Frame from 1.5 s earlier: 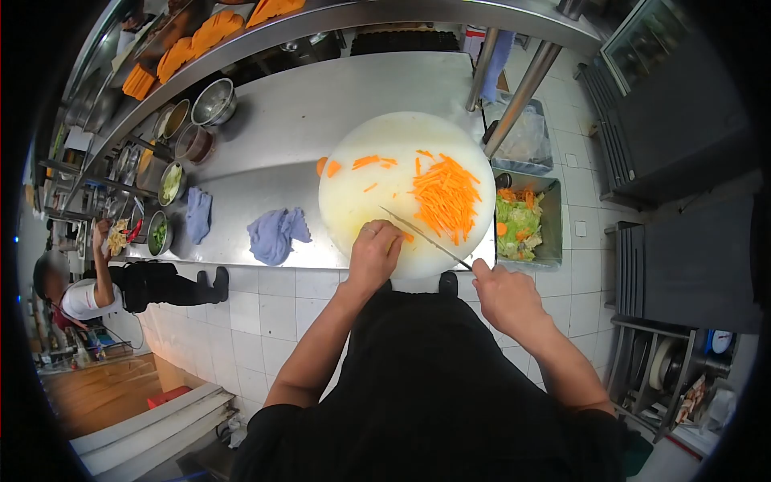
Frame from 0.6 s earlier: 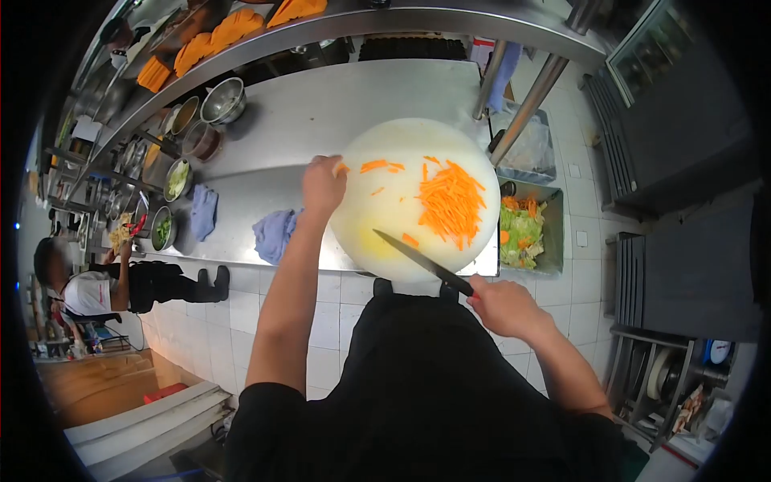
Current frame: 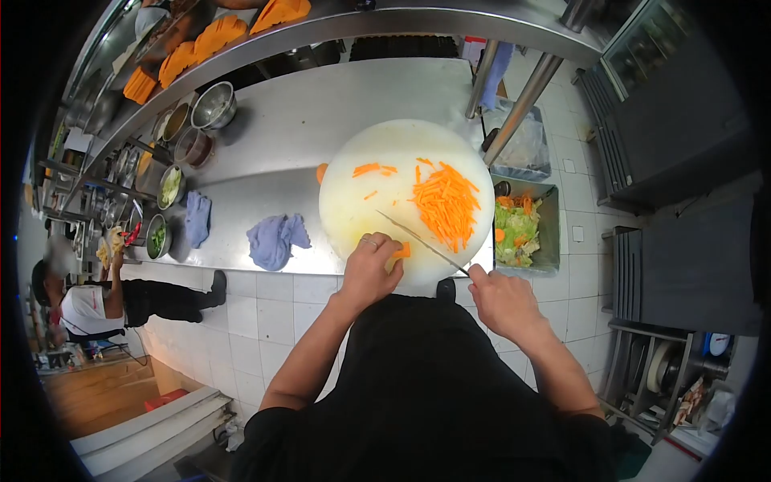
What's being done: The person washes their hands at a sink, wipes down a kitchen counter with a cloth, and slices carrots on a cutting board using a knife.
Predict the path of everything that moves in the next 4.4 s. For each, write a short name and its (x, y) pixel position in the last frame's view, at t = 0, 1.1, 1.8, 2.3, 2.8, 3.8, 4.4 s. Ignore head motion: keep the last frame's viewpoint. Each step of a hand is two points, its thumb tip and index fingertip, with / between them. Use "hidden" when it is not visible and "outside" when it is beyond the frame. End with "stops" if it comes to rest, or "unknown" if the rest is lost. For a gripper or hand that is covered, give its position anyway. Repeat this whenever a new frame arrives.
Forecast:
kitchen knife with red handle: (431, 248) (418, 257) (416, 272) (437, 247) (411, 252) (422, 231) (417, 251)
carrot chunk: (322, 174) (322, 174) (322, 174) (322, 174) (322, 174) (319, 199) (388, 241)
small bunch of carrot slices: (366, 169) (366, 169) (367, 167) (393, 251) (393, 253) hidden hidden
left hand: (393, 249)/(399, 244) (391, 252)/(398, 251) (364, 167)/(363, 157) (388, 256)/(397, 250) (383, 251)/(383, 246) (317, 203)/(324, 191) (379, 236)/(378, 227)
right hand: (474, 287)/(480, 278) (466, 289)/(471, 281) (458, 302)/(466, 293) (473, 290)/(480, 279) (455, 282)/(462, 272) (446, 285)/(458, 275) (452, 295)/(457, 277)

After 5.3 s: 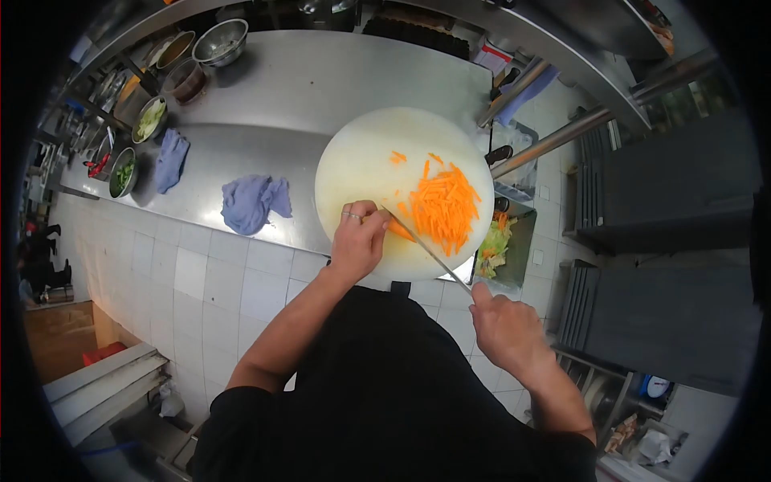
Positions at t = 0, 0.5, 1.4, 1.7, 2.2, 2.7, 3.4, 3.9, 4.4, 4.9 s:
kitchen knife with red handle: (436, 257) (419, 238) (422, 250) (409, 239) (418, 242) (409, 240) (410, 243) (447, 228) (438, 234) (432, 248)
carrot chunk: (398, 228) (395, 226) (391, 224) (388, 222) (391, 223) (387, 219) (393, 218) (414, 222) (407, 223) (406, 236)
left hand: (381, 221)/(386, 216) (382, 220)/(386, 216) (379, 219)/(382, 215) (376, 218)/(380, 214) (374, 221)/(383, 213) (369, 220)/(377, 214) (369, 220)/(378, 213) (415, 230)/(414, 200) (398, 227)/(398, 209) (394, 231)/(401, 219)
right hand: (475, 306)/(484, 299) (453, 286)/(462, 279) (460, 298)/(470, 292) (440, 279)/(449, 273) (458, 288)/(468, 283) (441, 284)/(452, 276) (445, 284)/(455, 277) (471, 278)/(482, 276) (471, 281)/(476, 276) (467, 294)/(472, 287)

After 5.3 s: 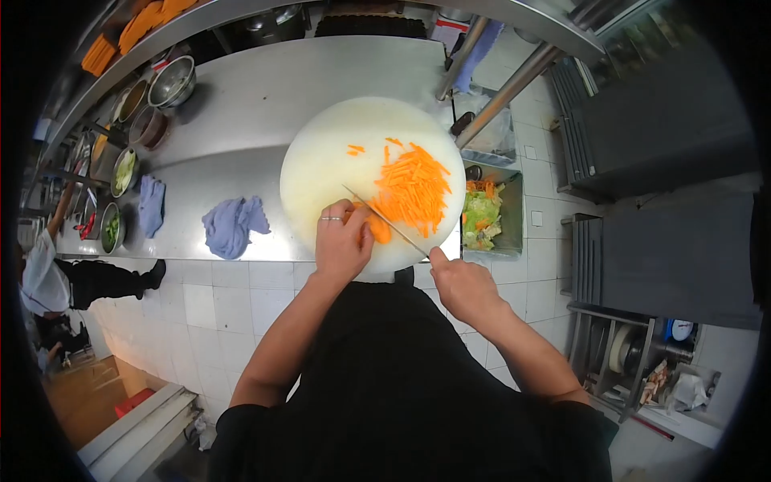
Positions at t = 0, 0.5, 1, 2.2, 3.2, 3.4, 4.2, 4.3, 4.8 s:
kitchen knife with red handle: (394, 228) (387, 227) (387, 232) (374, 230) (369, 228) (372, 234) (365, 231) stops
carrot chunk: (377, 228) (376, 229) (375, 229) (360, 231) (357, 230) (358, 232) (354, 234) stops
left hand: (365, 225)/(367, 211) (362, 223)/(363, 211) (359, 222)/(361, 212) (344, 221)/(348, 209) (345, 219)/(346, 211) (346, 220)/(346, 211) (339, 227)/(343, 215) stops
right hand: (444, 272)/(444, 266) (437, 273)/(437, 266) (435, 276)/(435, 269) (417, 277)/(424, 271) (405, 271)/(413, 266) (408, 278)/(417, 272) (414, 283)/(414, 276) stops

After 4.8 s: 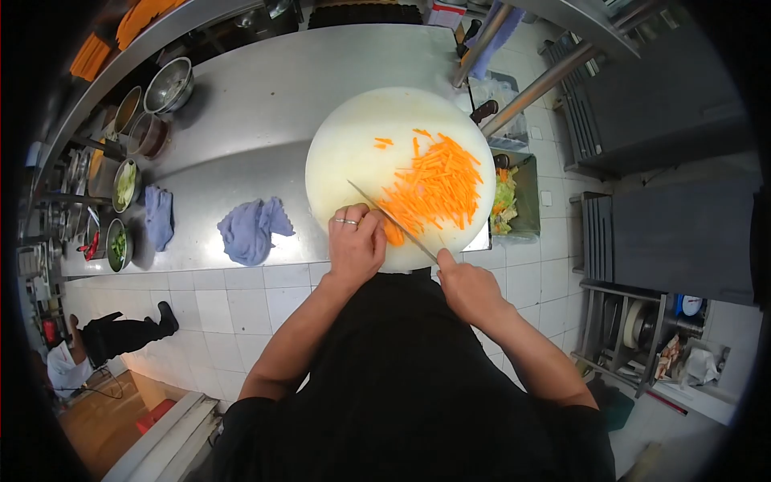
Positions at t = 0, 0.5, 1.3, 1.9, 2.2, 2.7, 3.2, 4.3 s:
kitchen knife with red handle: (400, 228) (397, 226) (401, 231) (395, 231) (393, 227) (394, 233) (393, 233) (385, 239)
carrot chunk: (392, 231) (384, 231) (391, 231) (390, 232) (386, 231) (387, 233) (381, 231) (382, 248)
left hand: (377, 222)/(380, 215) (368, 224)/(370, 215) (377, 222)/(379, 213) (376, 223)/(377, 216) (371, 227)/(375, 219) (372, 227)/(376, 219) (370, 231)/(373, 221) (371, 244)/(369, 241)
right hand: (456, 277)/(455, 269) (445, 269)/(446, 263) (453, 280)/(452, 272) (445, 285)/(446, 278) (437, 281)/(439, 274) (442, 286)/(443, 278) (428, 286)/(436, 275) (431, 283)/(433, 265)

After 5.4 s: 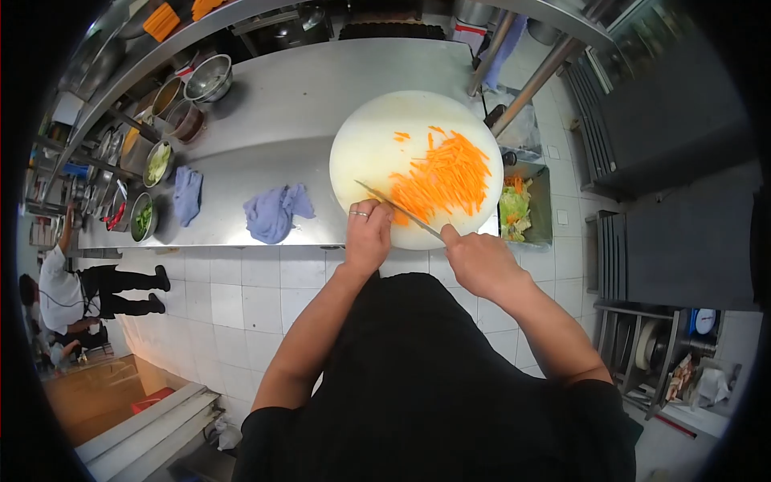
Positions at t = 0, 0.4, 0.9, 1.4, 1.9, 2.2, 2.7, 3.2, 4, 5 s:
kitchen knife with red handle: (407, 213) (405, 216) (409, 216) (405, 219) (412, 226) (415, 224) (414, 225) (417, 227) (418, 201) (454, 179)
pile of julienned carrots: (447, 176) (447, 176) (447, 176) (447, 176) (447, 176) (447, 176) (447, 176) (447, 176) (446, 176) (432, 179)
left hand: (389, 213)/(390, 208) (385, 212)/(389, 208) (384, 214)/(387, 211) (384, 214)/(386, 209) (385, 213)/(387, 209) (384, 213)/(387, 209) (384, 213)/(387, 209) (385, 212)/(387, 209) (466, 251)/(466, 204) (426, 189)/(405, 112)
right hand: (463, 253)/(456, 242) (461, 257)/(455, 246) (449, 252)/(453, 241) (456, 258)/(454, 248) (454, 262)/(462, 253) (456, 263)/(461, 252) (466, 264)/(464, 254) (462, 261)/(468, 253) (469, 250)/(478, 229) (482, 217)/(482, 198)

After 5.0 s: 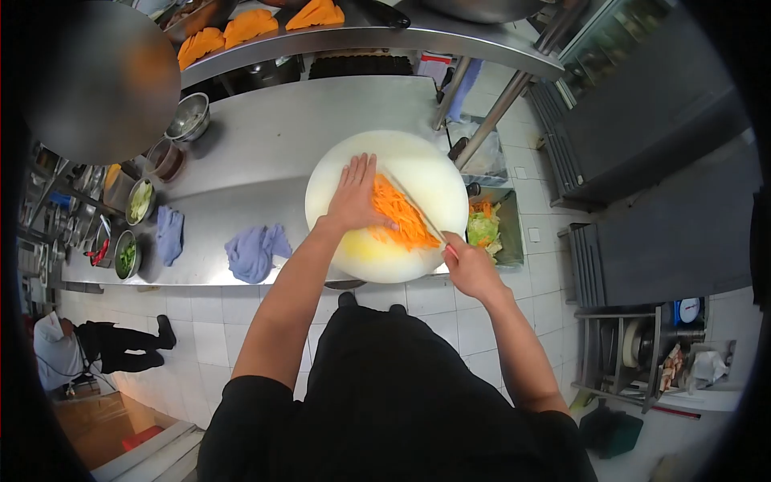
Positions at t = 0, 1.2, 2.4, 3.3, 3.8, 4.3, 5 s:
kitchen knife with red handle: (422, 214) (446, 187) (422, 190) stops
left hand: (396, 226)/(373, 154) (437, 258)/(413, 202) (237, 405)/(238, 403) (194, 403)/(194, 405) (124, 367)/(116, 357) (123, 382)/(108, 376) (125, 346)/(120, 337)
right hand: (450, 248)/(449, 230) (465, 227)/(465, 202) (233, 372)/(229, 367) (149, 335)/(144, 333) (126, 339)/(117, 320) (129, 347)/(120, 323) (137, 234)/(139, 220)

